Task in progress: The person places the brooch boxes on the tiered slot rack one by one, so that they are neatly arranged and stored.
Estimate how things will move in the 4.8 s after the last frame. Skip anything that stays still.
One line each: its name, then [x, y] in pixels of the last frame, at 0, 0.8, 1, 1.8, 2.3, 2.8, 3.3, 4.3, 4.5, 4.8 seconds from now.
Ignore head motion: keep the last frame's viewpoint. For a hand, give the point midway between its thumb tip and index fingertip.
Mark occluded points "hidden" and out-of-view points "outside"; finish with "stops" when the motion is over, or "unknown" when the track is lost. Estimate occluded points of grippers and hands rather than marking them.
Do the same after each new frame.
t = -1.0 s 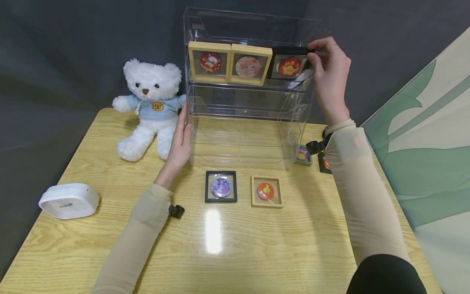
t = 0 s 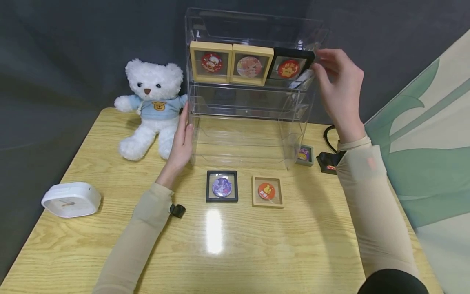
tan brooch box with orange thumbs-up badge: [267, 192] [267, 192] [267, 192] [267, 192] [267, 192] [268, 191] [270, 189] [275, 187] [275, 186] [275, 179]
right hand: [320, 59] [316, 144] [311, 156] [288, 189] [286, 192] [285, 192] [286, 190] [294, 175] [295, 175] [296, 167]

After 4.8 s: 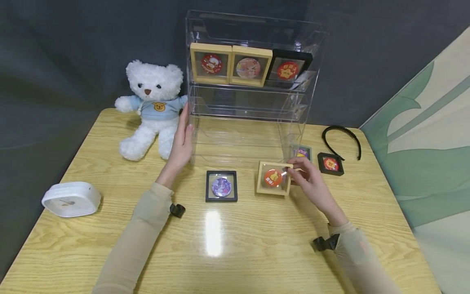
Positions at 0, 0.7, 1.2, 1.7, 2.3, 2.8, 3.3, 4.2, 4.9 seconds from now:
tan brooch box with orange thumbs-up badge: [274, 179] [269, 147] [261, 126] [253, 109] [237, 88] [229, 84] [225, 89] [218, 98] [213, 98]
right hand: [294, 167] [292, 135] [287, 113] [278, 95] [262, 74] [251, 70] [245, 78] [237, 89] [232, 90]

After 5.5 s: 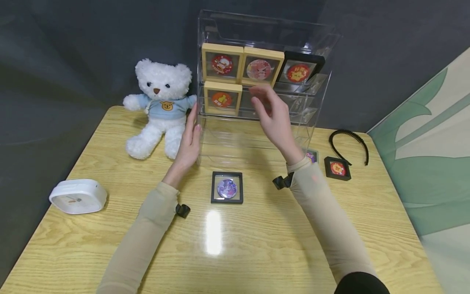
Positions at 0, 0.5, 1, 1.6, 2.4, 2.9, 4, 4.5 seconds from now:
black brooch box with purple badge: [227, 188] [227, 188] [227, 188] [227, 188] [227, 187] [229, 187] [240, 186] [262, 158]
right hand: [257, 94] [269, 135] [258, 178] [248, 186] [244, 188] [244, 188] [257, 174] [284, 149]

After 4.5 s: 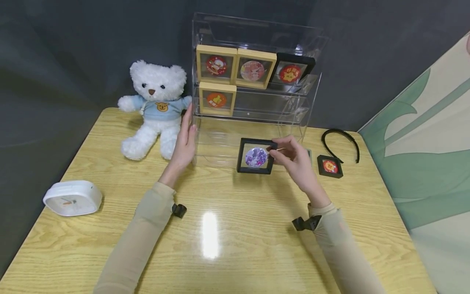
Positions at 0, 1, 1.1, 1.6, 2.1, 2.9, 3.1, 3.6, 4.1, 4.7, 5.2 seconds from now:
black brooch box with purple badge: [256, 157] [269, 106] [268, 103] [264, 94] [259, 97] [258, 95] [258, 95] [256, 101] stops
right hand: [278, 148] [293, 96] [292, 92] [287, 84] [280, 88] [278, 86] [278, 88] [277, 94] [276, 95] [287, 95] [319, 103]

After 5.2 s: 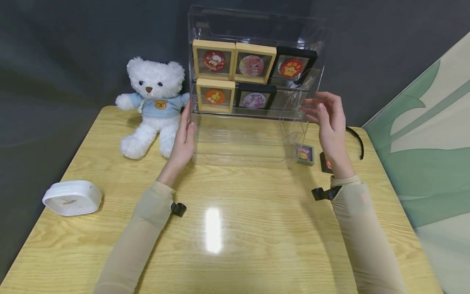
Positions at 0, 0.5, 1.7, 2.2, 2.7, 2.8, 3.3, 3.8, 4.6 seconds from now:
right hand: [321, 98] [343, 111] [351, 153] [349, 157] [347, 160] [346, 160] [345, 159] [349, 159] [348, 156]

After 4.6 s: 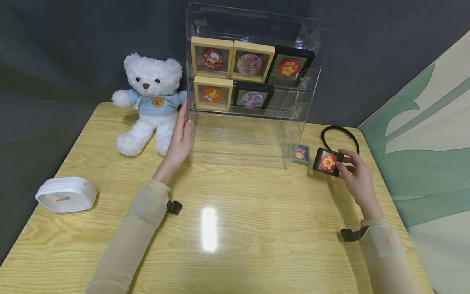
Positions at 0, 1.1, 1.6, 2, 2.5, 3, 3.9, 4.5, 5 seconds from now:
small black brooch box with red and yellow badge: [328, 162] [304, 149] [285, 135] [262, 124] [233, 117] [218, 120] [210, 122] [205, 126] [206, 127]
right hand: [343, 156] [322, 143] [303, 129] [281, 119] [250, 112] [233, 114] [222, 119] stops

